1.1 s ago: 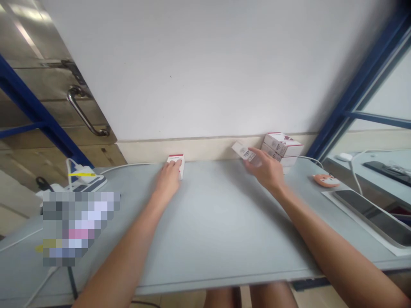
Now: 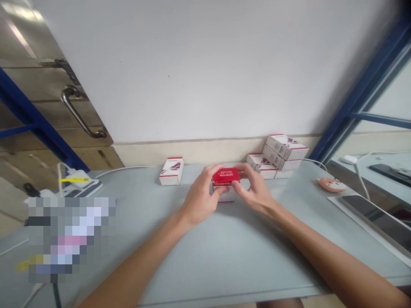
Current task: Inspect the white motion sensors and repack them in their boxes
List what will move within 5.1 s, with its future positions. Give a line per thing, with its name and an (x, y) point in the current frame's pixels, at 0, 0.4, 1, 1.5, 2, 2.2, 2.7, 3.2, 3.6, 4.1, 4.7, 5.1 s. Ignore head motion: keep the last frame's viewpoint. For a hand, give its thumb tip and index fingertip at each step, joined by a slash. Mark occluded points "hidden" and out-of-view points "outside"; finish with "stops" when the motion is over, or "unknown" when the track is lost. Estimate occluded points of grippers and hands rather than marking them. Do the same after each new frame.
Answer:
red and white cardboard box: (226, 183) (237, 190) (221, 187) (219, 181) (221, 177) (218, 178) (214, 177) (212, 175) (212, 175) (219, 180) (218, 178) (222, 177)
clear plastic bag: hidden hidden hidden hidden hidden hidden hidden hidden hidden hidden (229, 174) (236, 171)
small white mounting bracket: hidden hidden (221, 184) (233, 177) (257, 166) (243, 177) (238, 180) (231, 183) stops
small packet of screws: hidden hidden hidden hidden hidden hidden hidden (229, 178) (240, 180) hidden hidden hidden
left hand: (223, 186)/(224, 166) (236, 203)/(242, 187) (232, 195)/(218, 173) (228, 189)/(226, 179) (226, 185)/(221, 178) (224, 182)/(217, 176) (220, 183)/(221, 178) (221, 181)/(218, 177) (218, 180)/(215, 175) (223, 186)/(227, 181) (227, 189)/(228, 180) (219, 188)/(216, 163)
right hand: (231, 182)/(232, 174) (241, 164)/(242, 175) (236, 183)/(227, 179) (243, 176)/(229, 171) (258, 174)/(251, 167) (249, 182)/(239, 178) (231, 184)/(224, 173) (234, 176)/(235, 175) (242, 179)/(243, 181) (236, 171)/(234, 171) (230, 176)/(230, 177) (238, 168)/(237, 170)

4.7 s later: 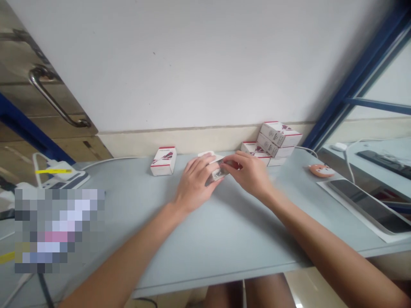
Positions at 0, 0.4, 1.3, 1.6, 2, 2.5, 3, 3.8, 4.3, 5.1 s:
red and white cardboard box: (211, 166) (214, 165) (202, 162) (199, 159) (199, 160) (200, 155) (205, 159) stops
white motion sensor: hidden hidden (250, 153) (250, 154) (248, 156) (247, 157) (246, 158) (224, 175) (212, 180) (211, 179)
clear plastic bag: (222, 163) (229, 158) (250, 153) (250, 154) (248, 156) (247, 157) (246, 158) (233, 157) (208, 121) hidden
left hand: (219, 177)/(221, 168) (212, 177)/(208, 151) (194, 161)/(190, 151) (187, 156)/(183, 156) (186, 158)/(181, 153) (197, 167)/(188, 152) (194, 168)/(196, 156) (215, 165)/(227, 168) (212, 175)/(221, 171) (211, 175)/(219, 172)
right hand: (223, 164)/(223, 165) (230, 156)/(230, 158) (259, 142)/(261, 145) (256, 144)/(260, 146) (255, 147)/(256, 147) (253, 147)/(254, 148) (252, 147)/(253, 150) (242, 147)/(243, 145) (220, 132)/(227, 130) (210, 141)/(212, 149)

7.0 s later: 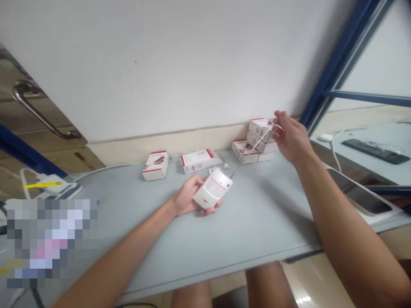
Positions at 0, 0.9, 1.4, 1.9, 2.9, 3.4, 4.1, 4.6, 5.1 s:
white motion sensor: (213, 189) (212, 186) (215, 191) (214, 190) (203, 181) (201, 177) (203, 178) (200, 176) (199, 175)
left hand: (206, 182)/(220, 189) (203, 179)/(220, 186) (207, 182)/(220, 183) (207, 179)/(220, 188) (196, 169)/(213, 177) (194, 169)/(209, 174) (195, 168)/(209, 175) (196, 168)/(207, 172) (194, 166)/(207, 171)
right hand: (281, 110)/(277, 116) (268, 120)/(273, 112) (269, 124)/(275, 115) (269, 122)/(265, 122) (217, 165)/(210, 163) (201, 148)/(197, 147) (231, 149)/(229, 149) stops

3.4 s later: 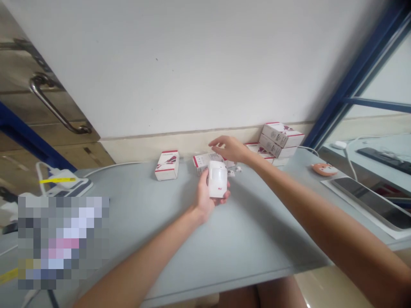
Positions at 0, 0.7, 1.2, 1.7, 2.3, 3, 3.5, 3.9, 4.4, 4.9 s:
white motion sensor: (218, 179) (220, 180) (216, 178) (216, 177) (218, 178) (222, 180) (226, 185) (221, 179) (212, 173) (217, 173)
clear plastic bag: hidden (234, 152) (234, 153) (233, 151) (232, 149) (234, 148) (237, 150) (236, 146) (230, 149) (225, 154)
left hand: (210, 170)/(226, 176) (212, 170)/(226, 178) (212, 169)/(223, 174) (211, 168)/(225, 173) (214, 165)/(227, 167) (218, 164)/(220, 160) (224, 169)/(228, 168) (216, 164)/(221, 160) (207, 160)/(219, 163) (221, 167)/(214, 158)
right hand: (216, 149)/(211, 148) (247, 152)/(244, 151) (249, 149)/(246, 149) (249, 150)/(246, 149) (249, 147)/(245, 147) (251, 146)/(248, 146) (252, 145)/(249, 145) (252, 145)/(249, 145) (246, 149)/(244, 150) (233, 160)/(230, 157)

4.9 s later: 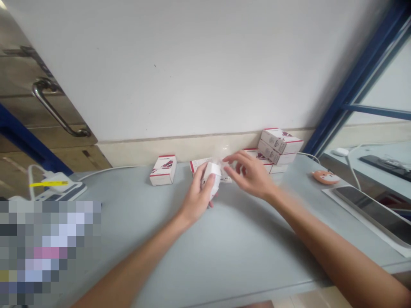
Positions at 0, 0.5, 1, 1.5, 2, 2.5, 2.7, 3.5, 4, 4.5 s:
white motion sensor: (211, 179) (209, 179) (210, 181) (222, 175) (224, 176) (223, 177) (223, 178) (201, 170) (201, 168) (207, 171)
clear plastic bag: (220, 160) (214, 153) (211, 158) (221, 161) (223, 171) (223, 176) (223, 176) (201, 170) stops
left hand: (215, 174)/(209, 164) (218, 180)/(214, 171) (210, 172)/(210, 167) (217, 181)/(215, 166) (219, 187)/(220, 177) (222, 185)/(221, 176) (224, 190)/(221, 177) (193, 164)/(193, 163) (194, 165)/(192, 165) (206, 170)/(203, 166)
right hand: (227, 166)/(225, 163) (221, 172)/(220, 174) (220, 165)/(226, 166) (227, 175)/(231, 174) (232, 189)/(233, 183) (228, 192)/(226, 183) (228, 198)/(222, 184) (225, 170)/(225, 169) (217, 182)/(219, 181) (220, 173)/(223, 171)

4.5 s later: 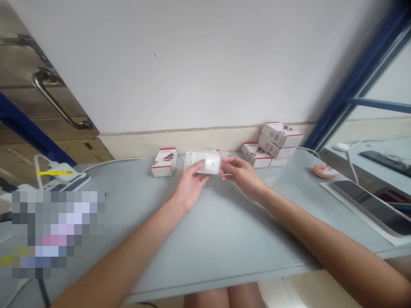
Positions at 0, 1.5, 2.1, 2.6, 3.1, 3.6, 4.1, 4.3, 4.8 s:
white motion sensor: (207, 163) (212, 164) (214, 171) (217, 166) (205, 161) (206, 179) (206, 168) (209, 164) (225, 149)
clear plastic bag: (204, 163) (212, 164) (214, 171) (217, 166) (202, 161) (206, 179) (206, 166) (209, 163) (225, 149)
left hand: (206, 162)/(203, 158) (214, 177)/(203, 158) (205, 159)/(221, 170) (224, 184)/(220, 157) (201, 152)/(201, 159) (203, 158)/(206, 174) unknown
right hand: (220, 165)/(223, 164) (228, 158)/(233, 160) (230, 157)/(230, 159) (222, 165)/(223, 167) (221, 163)/(224, 166) (211, 184)/(208, 164) (211, 179)/(207, 163) (213, 176)/(212, 159) (228, 151)/(232, 148)

